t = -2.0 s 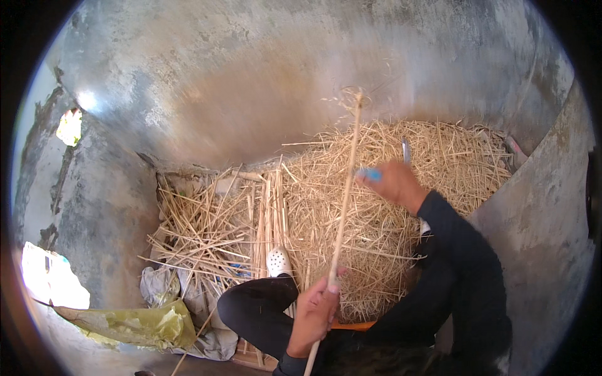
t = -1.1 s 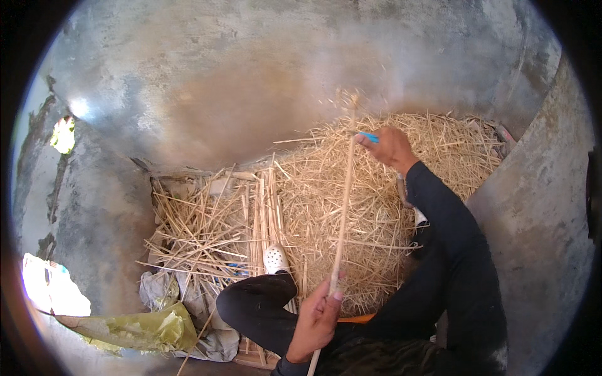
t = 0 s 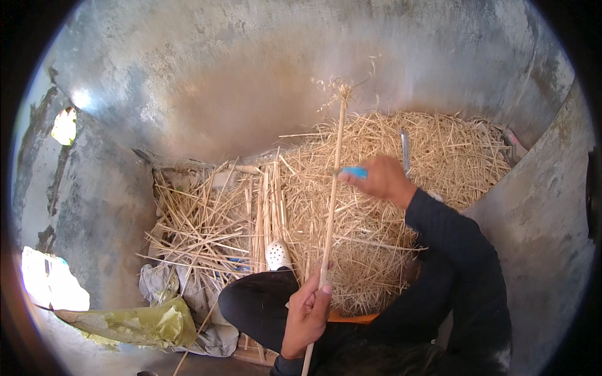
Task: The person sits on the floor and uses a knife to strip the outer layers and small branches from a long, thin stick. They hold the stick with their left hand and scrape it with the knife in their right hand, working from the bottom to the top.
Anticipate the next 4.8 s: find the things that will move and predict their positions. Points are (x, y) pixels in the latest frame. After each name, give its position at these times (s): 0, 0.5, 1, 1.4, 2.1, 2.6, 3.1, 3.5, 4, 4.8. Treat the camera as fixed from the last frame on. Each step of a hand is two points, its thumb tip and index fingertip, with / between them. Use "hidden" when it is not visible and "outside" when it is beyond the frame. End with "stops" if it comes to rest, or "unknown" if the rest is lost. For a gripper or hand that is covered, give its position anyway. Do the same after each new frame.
long thin wooden stick: (329, 235) (339, 236) (336, 232) (340, 234) (356, 234) (325, 227) (324, 224) (317, 227) (326, 228) (333, 232)
blue utility knife: (354, 172) (367, 148) (376, 129) (366, 167) (392, 122) (348, 214) (345, 197) (340, 206) (355, 168) (357, 181)
left hand: (328, 283)/(326, 262) (338, 296)/(337, 277) (335, 290)/(333, 270) (337, 291)/(329, 267) (349, 296)/(343, 273) (319, 287)/(320, 261) (322, 288)/(320, 258) (313, 288)/(318, 258) (324, 291)/(321, 261) (335, 289)/(324, 263)
right hand: (338, 194)/(368, 192) (355, 153)/(383, 159) (360, 129)/(387, 150) (351, 184)/(379, 187) (377, 119)/(401, 139) (340, 228)/(374, 214) (336, 210)/(367, 201) (330, 224)/(362, 213) (340, 188)/(371, 191) (344, 196)/(377, 195)

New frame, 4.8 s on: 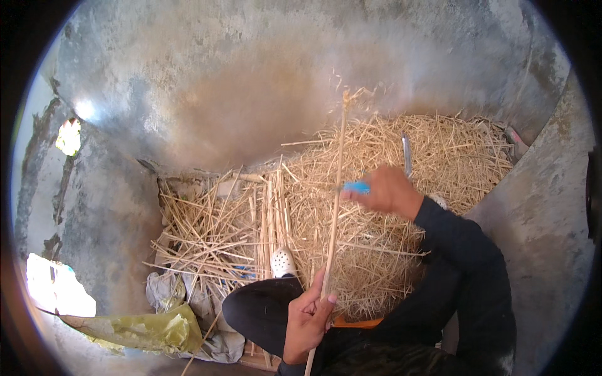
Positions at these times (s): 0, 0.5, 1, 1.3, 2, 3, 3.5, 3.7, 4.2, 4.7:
long thin wooden stick: (333, 239) (337, 239) (339, 238) (357, 237) (339, 236) (332, 241) (333, 239) (332, 241) (336, 241) (363, 241)
blue utility knife: (356, 187) (359, 165) (363, 155) (385, 116) (364, 180) (356, 192) (361, 175) (353, 217) (364, 186) (401, 108)
left hand: (335, 294)/(325, 269) (334, 296)/(322, 272) (342, 298)/(330, 273) (352, 296)/(343, 270) (332, 285)/(335, 259) (328, 286)/(326, 257) (322, 286)/(326, 257) (321, 290)/(327, 260) (325, 295)/(331, 264) (340, 306)/(347, 276)
right hand: (343, 203)/(377, 201) (346, 177)/(379, 182) (354, 158)/(381, 160) (370, 114)/(395, 131) (349, 202)/(382, 199) (341, 204)/(375, 203) (345, 197)/(382, 197) (343, 224)/(376, 215) (350, 204)/(381, 195) (383, 107)/(406, 128)

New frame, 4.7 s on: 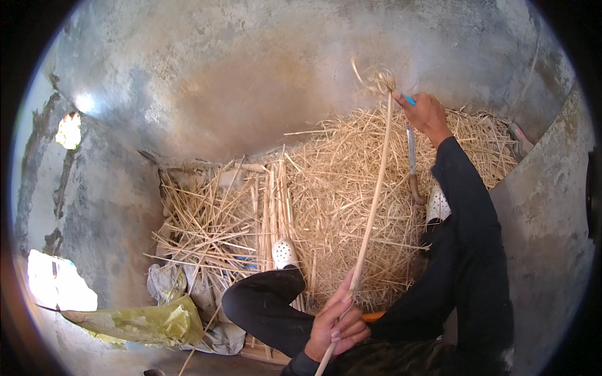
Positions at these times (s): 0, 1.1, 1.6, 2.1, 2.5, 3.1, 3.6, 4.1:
long thin wooden stick: (368, 233) (370, 232) (353, 222) (352, 227) (352, 229) (347, 228) (360, 232) (370, 244)
blue utility knife: (408, 100) (411, 110) (381, 167) (374, 201) (386, 174) (370, 195) (391, 160) (410, 126)
left hand: (344, 300)/(352, 269) (349, 296)/(355, 269) (342, 285)/(340, 256) (342, 276)/(343, 253) (343, 280)/(344, 255) (338, 270)/(342, 246) (346, 277)/(351, 251) (357, 281)/(362, 256)
right hand: (390, 98)/(412, 120) (394, 104)/(420, 123) (368, 177)/(397, 184) (364, 218)/(392, 207) (372, 191)/(395, 187) (359, 208)/(390, 200) (375, 181)/(404, 185) (391, 133)/(416, 151)

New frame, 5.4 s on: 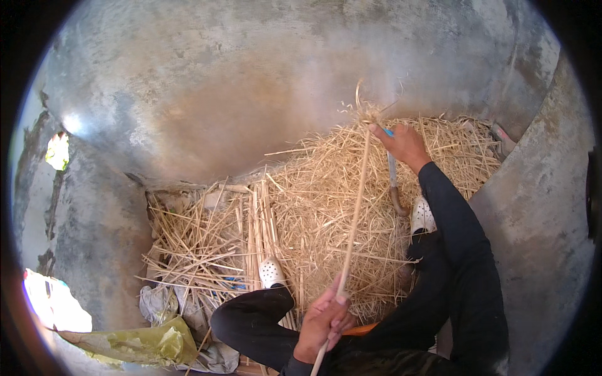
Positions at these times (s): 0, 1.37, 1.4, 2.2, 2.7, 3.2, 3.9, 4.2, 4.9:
long thin wooden stick: (350, 248) (336, 249) (336, 251) (327, 247) (323, 245) (349, 247) (300, 243) (320, 240) (318, 241)
blue utility knife: (388, 132) (364, 164) (366, 154) (346, 187) (345, 188) (383, 131) (352, 199) (344, 187) (339, 183)
left hand: (341, 297)/(342, 273) (337, 294)/(333, 269) (337, 296)/(333, 271) (322, 289)/(320, 264) (325, 288)/(316, 263) (344, 298)/(335, 271) (296, 281)/(300, 255) (313, 282)/(320, 255) (311, 283)/(317, 256)
right hand: (369, 132)/(395, 150) (353, 171)/(383, 169) (356, 163)/(385, 166) (332, 201)/(365, 200) (334, 201)/(366, 200) (363, 133)/(391, 150) (340, 220)/(367, 210) (331, 205)/(361, 201) (327, 197)/(356, 185)

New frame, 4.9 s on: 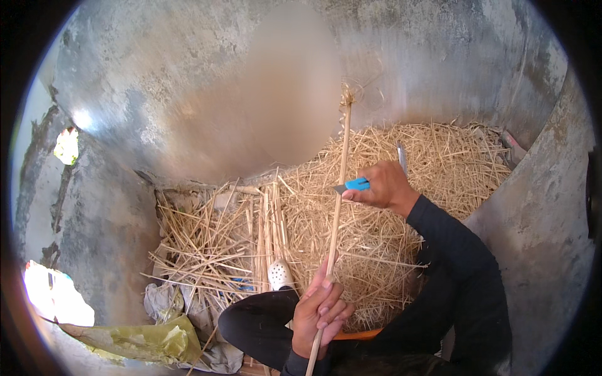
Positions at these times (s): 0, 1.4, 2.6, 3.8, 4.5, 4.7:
blue utility knife: (356, 184) (347, 213) (348, 215) (365, 174) (377, 160) (355, 216)
left hand: (326, 283)/(332, 256) (323, 287)/(327, 259) (323, 293)/(329, 265) (331, 292)/(330, 265) (337, 296)/(336, 272) (334, 296)/(330, 271)
right hand: (344, 198)/(372, 187) (337, 221)/(367, 211) (339, 220)/(365, 208) (351, 193)/(382, 196) (363, 165)/(393, 178) (345, 230)/(379, 219)

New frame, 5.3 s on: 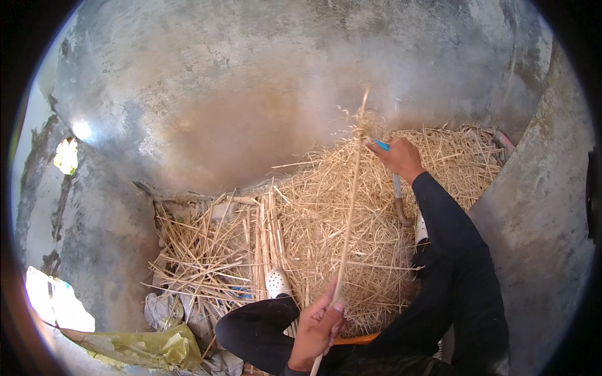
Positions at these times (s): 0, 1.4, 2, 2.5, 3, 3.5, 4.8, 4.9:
long thin wooden stick: (345, 254) (343, 253) (329, 250) (349, 252) (324, 255) (324, 255) (327, 251) (323, 248)
blue utility knife: (381, 145) (380, 149) (352, 194) (384, 144) (341, 216) (341, 218) (349, 203) (344, 206)
left hand: (342, 303)/(337, 279) (338, 301)/(335, 277) (328, 299)/(327, 274) (345, 303)/(343, 280) (327, 297)/(319, 273) (327, 302)/(317, 278) (319, 290)/(326, 266) (316, 292)/(323, 267)
right hand: (366, 147)/(394, 164) (362, 150)/(390, 167) (340, 205)/(373, 204) (369, 143)/(397, 159) (332, 226)/(366, 218) (331, 224)/(363, 221) (337, 221)/(369, 213) (334, 222)/(365, 215)

